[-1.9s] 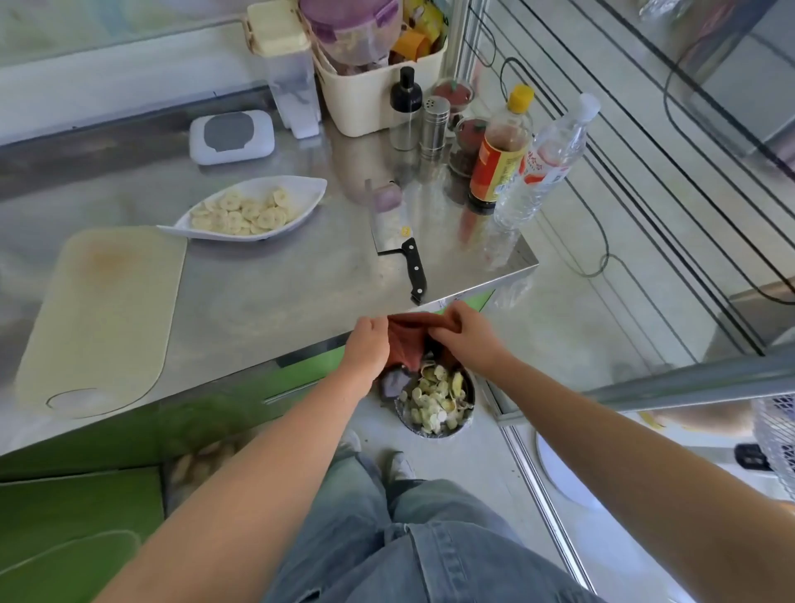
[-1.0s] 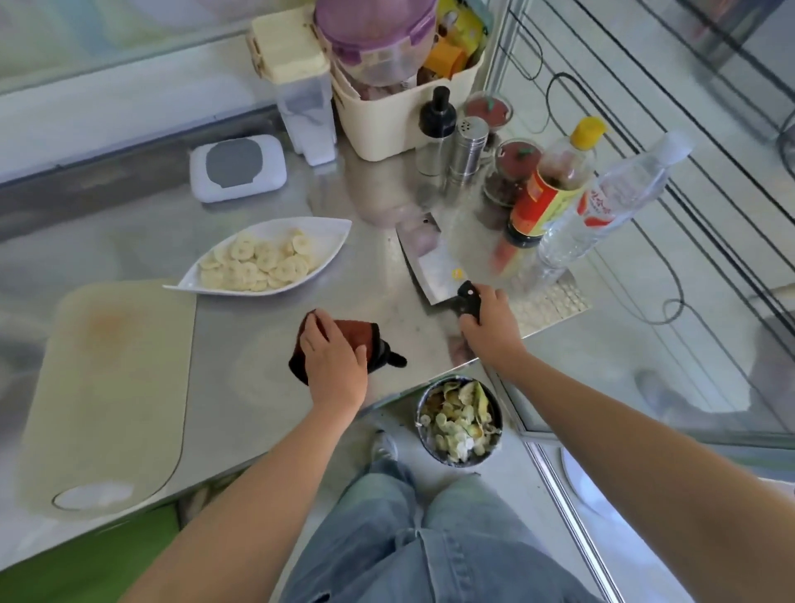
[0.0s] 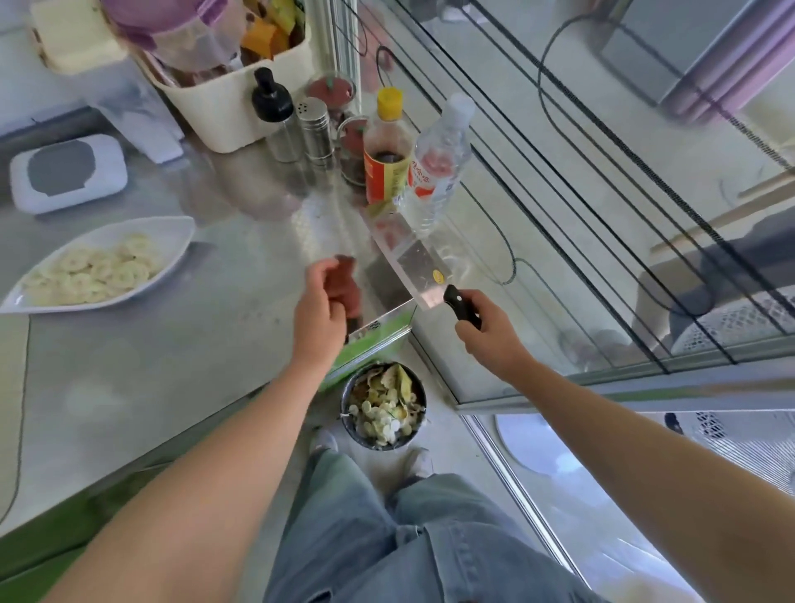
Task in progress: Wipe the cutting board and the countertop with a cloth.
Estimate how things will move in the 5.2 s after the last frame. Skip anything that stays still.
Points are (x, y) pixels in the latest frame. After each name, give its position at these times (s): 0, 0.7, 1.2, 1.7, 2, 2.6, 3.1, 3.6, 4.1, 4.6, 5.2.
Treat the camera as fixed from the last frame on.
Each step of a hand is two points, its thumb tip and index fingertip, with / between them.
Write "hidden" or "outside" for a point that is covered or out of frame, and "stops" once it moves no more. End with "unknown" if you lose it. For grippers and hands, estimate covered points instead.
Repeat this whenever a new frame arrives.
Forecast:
red-brown cloth with black trim: (344, 293) (248, 328) (237, 303) (293, 235) (323, 275) (319, 341) (336, 317) (337, 291) (312, 297) (276, 296) (275, 291)
cleaver with black handle: (424, 271) (400, 277) (378, 253) (403, 263) (408, 265) (404, 288) (358, 288) (377, 308) (363, 288) (354, 255) (332, 218)
left hand: (324, 305)/(332, 261) (232, 345)/(215, 307) (256, 303)/(245, 270) (300, 244)/(318, 210) (314, 286)/(347, 260) (294, 344)/(304, 324) (316, 303)/(312, 308) (326, 282)/(309, 265) (297, 284)/(314, 271) (245, 287)/(262, 275) (248, 276)/(275, 274)
right hand: (459, 325)/(450, 300) (441, 322)/(429, 302) (416, 294)/(411, 276) (447, 309)/(439, 292) (453, 309)/(446, 293) (444, 328)/(437, 309) (418, 330)/(406, 309) (429, 340)/(415, 320) (432, 342)/(408, 327) (402, 296)/(389, 288) (366, 274)/(369, 228)

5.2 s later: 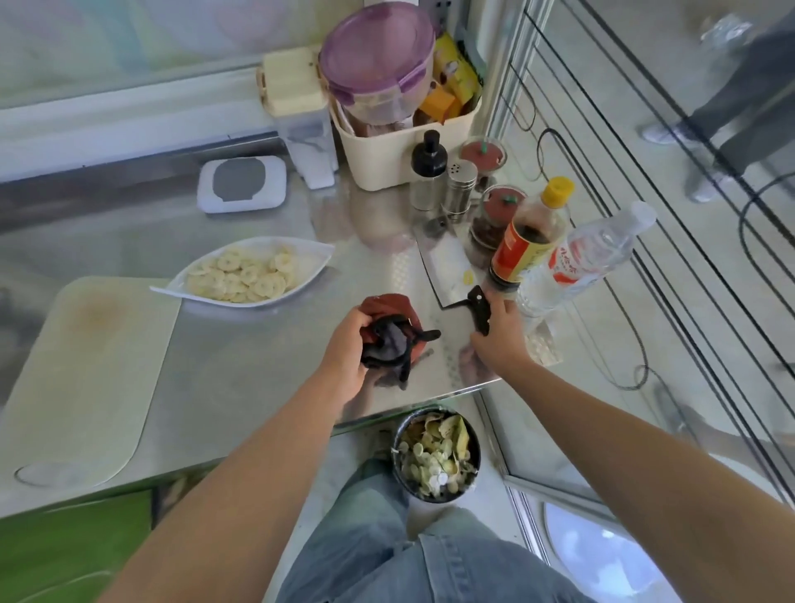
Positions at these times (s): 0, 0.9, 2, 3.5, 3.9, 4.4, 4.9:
red-brown cloth with black trim: (391, 336) (422, 459) (451, 481) (440, 478) (445, 484) (482, 471) (418, 482)
left hand: (374, 317)/(393, 318) (403, 441)/(416, 438) (442, 466)/(434, 440) (445, 454)/(431, 441) (456, 452)/(438, 444) (425, 465)/(421, 438) (410, 471)/(418, 456)
right hand: (475, 337)/(487, 291) (500, 436)/(482, 430) (488, 441)/(448, 463) (468, 467)/(451, 450) (467, 458)/(461, 442) (502, 468)/(481, 452) (425, 492)/(441, 434)

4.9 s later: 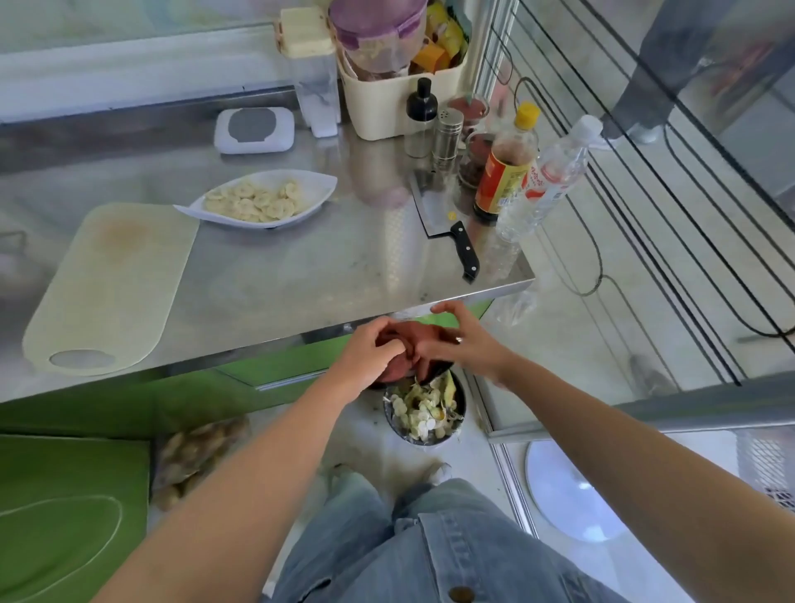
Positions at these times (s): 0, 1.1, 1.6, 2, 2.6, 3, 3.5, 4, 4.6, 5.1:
red-brown cloth with black trim: (410, 352) (406, 356) (437, 366) (433, 369) (419, 341) (383, 338) (287, 299) (232, 313) (240, 337) (260, 326)
pale plastic cutting board: (113, 287) (113, 287) (113, 287) (113, 287) (113, 287) (113, 287) (115, 283) (120, 302) (166, 305) (170, 299)
left hand: (403, 344)/(409, 332) (360, 334)/(366, 349) (385, 328)/(395, 360) (424, 343)/(425, 342) (392, 329)/(393, 327) (321, 329)/(325, 327) (166, 318)/(158, 299) (143, 361)/(145, 329) (135, 390)/(179, 344) (114, 375)/(146, 323)
right hand: (415, 353)/(430, 318) (480, 311)/(474, 339) (422, 347)/(430, 339) (441, 348)/(445, 334) (431, 328)/(423, 326) (390, 325)/(389, 315) (299, 290)/(295, 280) (233, 291)/(224, 273) (241, 318)/(235, 313) (271, 290)/(253, 286)

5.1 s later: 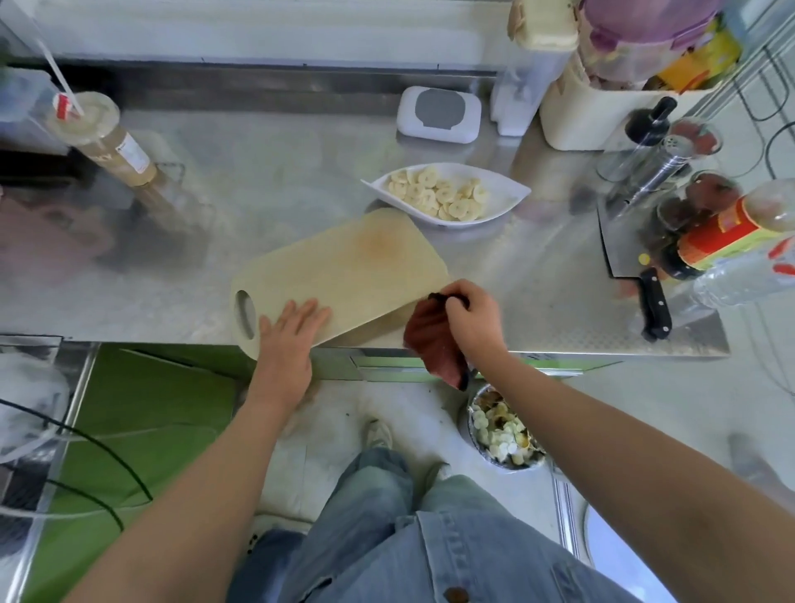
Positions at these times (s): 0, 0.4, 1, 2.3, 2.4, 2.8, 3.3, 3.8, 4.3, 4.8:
red-brown cloth with black trim: (436, 339) (451, 302) (462, 332) (565, 407) (578, 418) (599, 437) (567, 407) (518, 389) (526, 388) (520, 362)
pale plastic cutting board: (339, 281) (322, 276) (344, 288) (411, 305) (412, 305) (414, 306) (412, 300) (427, 299) (445, 285) (445, 286)
left hand: (289, 350)/(323, 305) (274, 350)/(310, 306) (281, 358)/(327, 316) (433, 386)/(459, 355) (439, 386)/(466, 356) (455, 390)/(481, 363) (398, 370)/(407, 325) (376, 363)/(398, 319) (399, 328)/(414, 294) (512, 367)/(513, 362)
right hand: (455, 304)/(437, 296) (468, 279)/(461, 279) (450, 289)/(451, 296) (595, 413)/(594, 400) (593, 404)/(600, 406) (590, 399)/(610, 407) (525, 338)/(529, 297) (496, 343)/(492, 320) (502, 334)/(504, 314) (520, 325)/(515, 309)

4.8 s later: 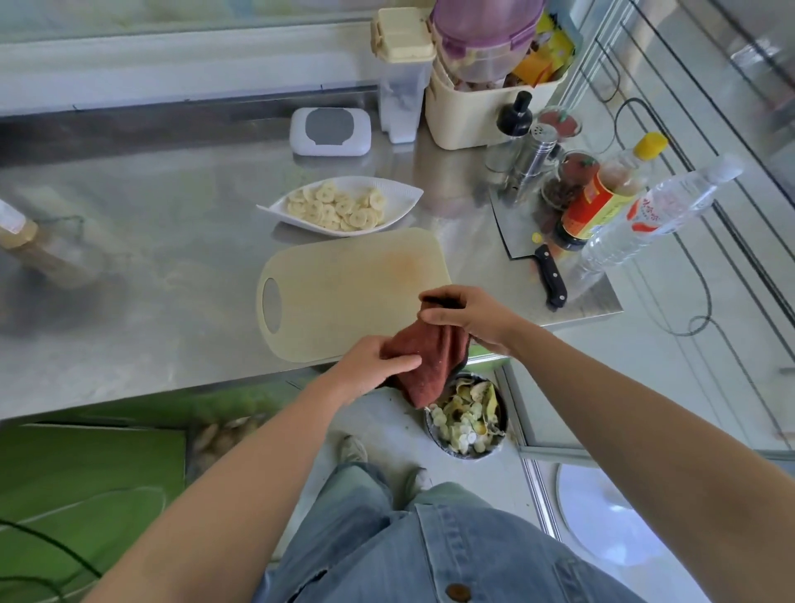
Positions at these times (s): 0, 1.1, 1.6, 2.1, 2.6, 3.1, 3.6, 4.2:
red-brown cloth with black trim: (429, 354) (447, 354) (447, 370) (436, 396) (431, 385) (398, 328) (338, 161) (324, 119)
left hand: (422, 360)/(422, 355) (413, 344)/(419, 356) (388, 367)/(396, 380) (392, 381)/(404, 391) (414, 369)/(419, 355) (370, 325)/(365, 309) (303, 166)/(297, 155) (288, 135)/(291, 131)
right hand: (421, 319)/(418, 304) (480, 331)/(483, 341) (501, 332)/(497, 326) (479, 375)/(488, 373) (437, 378)/(437, 352) (421, 343)/(412, 332) (361, 169)/(367, 150) (355, 142)/(363, 131)

